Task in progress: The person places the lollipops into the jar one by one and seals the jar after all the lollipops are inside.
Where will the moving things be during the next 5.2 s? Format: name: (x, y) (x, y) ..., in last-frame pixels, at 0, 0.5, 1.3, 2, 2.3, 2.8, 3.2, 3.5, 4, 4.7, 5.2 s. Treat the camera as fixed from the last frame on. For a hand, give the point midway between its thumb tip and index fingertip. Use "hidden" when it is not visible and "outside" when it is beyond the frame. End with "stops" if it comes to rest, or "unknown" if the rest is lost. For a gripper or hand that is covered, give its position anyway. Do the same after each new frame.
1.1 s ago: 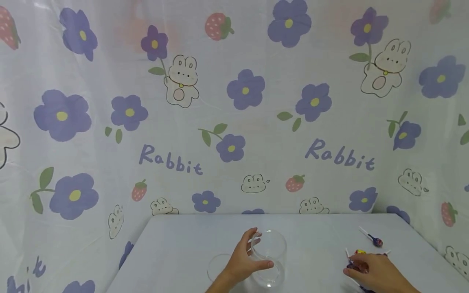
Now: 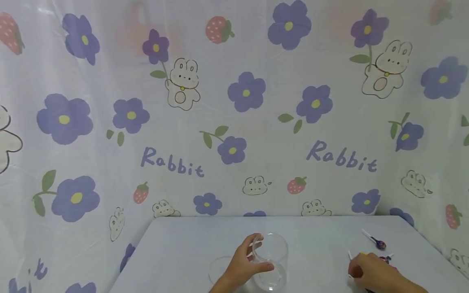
purple lollipop: hidden (349, 274) (312, 240) (274, 236) (261, 242) (257, 258) (258, 261) stops
right hand: (344, 267) (346, 251) (317, 224) (283, 218) (271, 224) (261, 236) (257, 236) (260, 233) (273, 228) (301, 228) (320, 235)

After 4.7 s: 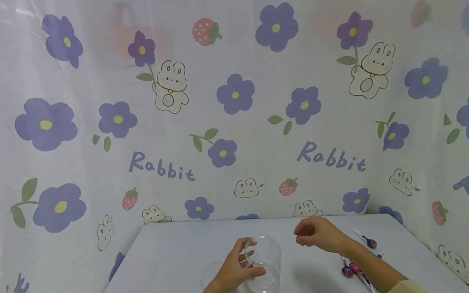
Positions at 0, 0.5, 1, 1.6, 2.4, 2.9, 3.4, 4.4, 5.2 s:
pink lollipop: (354, 267) (354, 267) (354, 267) (354, 267) (354, 267) (355, 266) (347, 256) (306, 237) (266, 241)
right hand: (293, 230) (312, 235) (335, 245) (352, 263) (357, 274) (362, 263) (357, 246) (315, 223) (276, 223)

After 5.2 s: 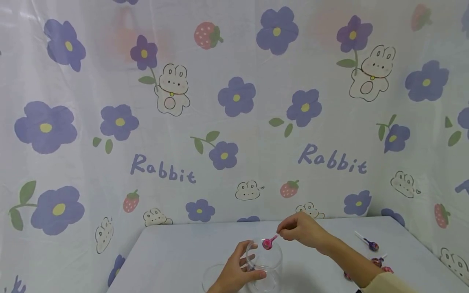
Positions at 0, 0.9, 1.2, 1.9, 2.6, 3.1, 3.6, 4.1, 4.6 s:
pink lollipop: (267, 243) (259, 284) (260, 288) stops
right hand: (278, 225) (255, 239) (257, 237) (281, 234) (315, 237) (344, 244) (368, 257) (377, 272) (380, 266)

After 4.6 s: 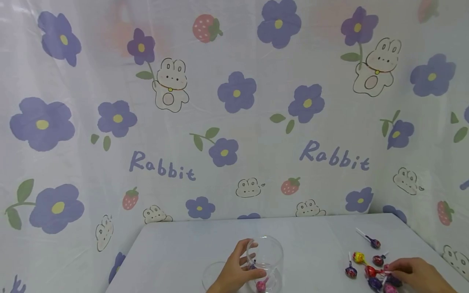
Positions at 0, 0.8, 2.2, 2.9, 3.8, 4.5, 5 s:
red lollipop: (370, 271) (348, 251) (276, 239) (254, 254) (257, 281) stops
right hand: (381, 263) (355, 239) (288, 222) (265, 232) (263, 232) (289, 230) (311, 228)

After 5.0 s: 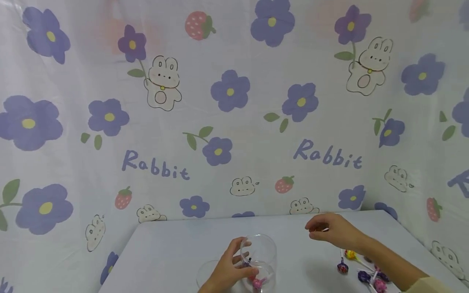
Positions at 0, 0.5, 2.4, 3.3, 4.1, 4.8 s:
pink lollipop: (380, 286) (380, 286) (374, 279) (333, 248) (299, 237) (276, 238)
right hand: (304, 226) (329, 233) (373, 270) (336, 240) (304, 230) (283, 228)

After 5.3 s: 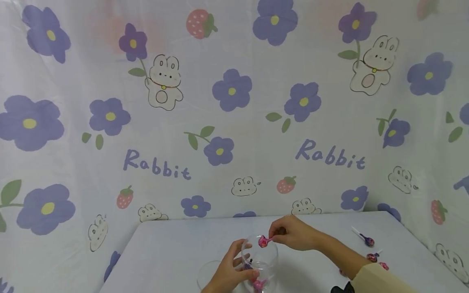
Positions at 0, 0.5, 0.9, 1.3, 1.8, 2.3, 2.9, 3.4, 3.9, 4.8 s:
pink lollipop: (263, 242) (250, 267) (256, 271) stops
right hand: (271, 231) (261, 231) (263, 234) (270, 233) (288, 233) (312, 233) (338, 245) (353, 259) unknown

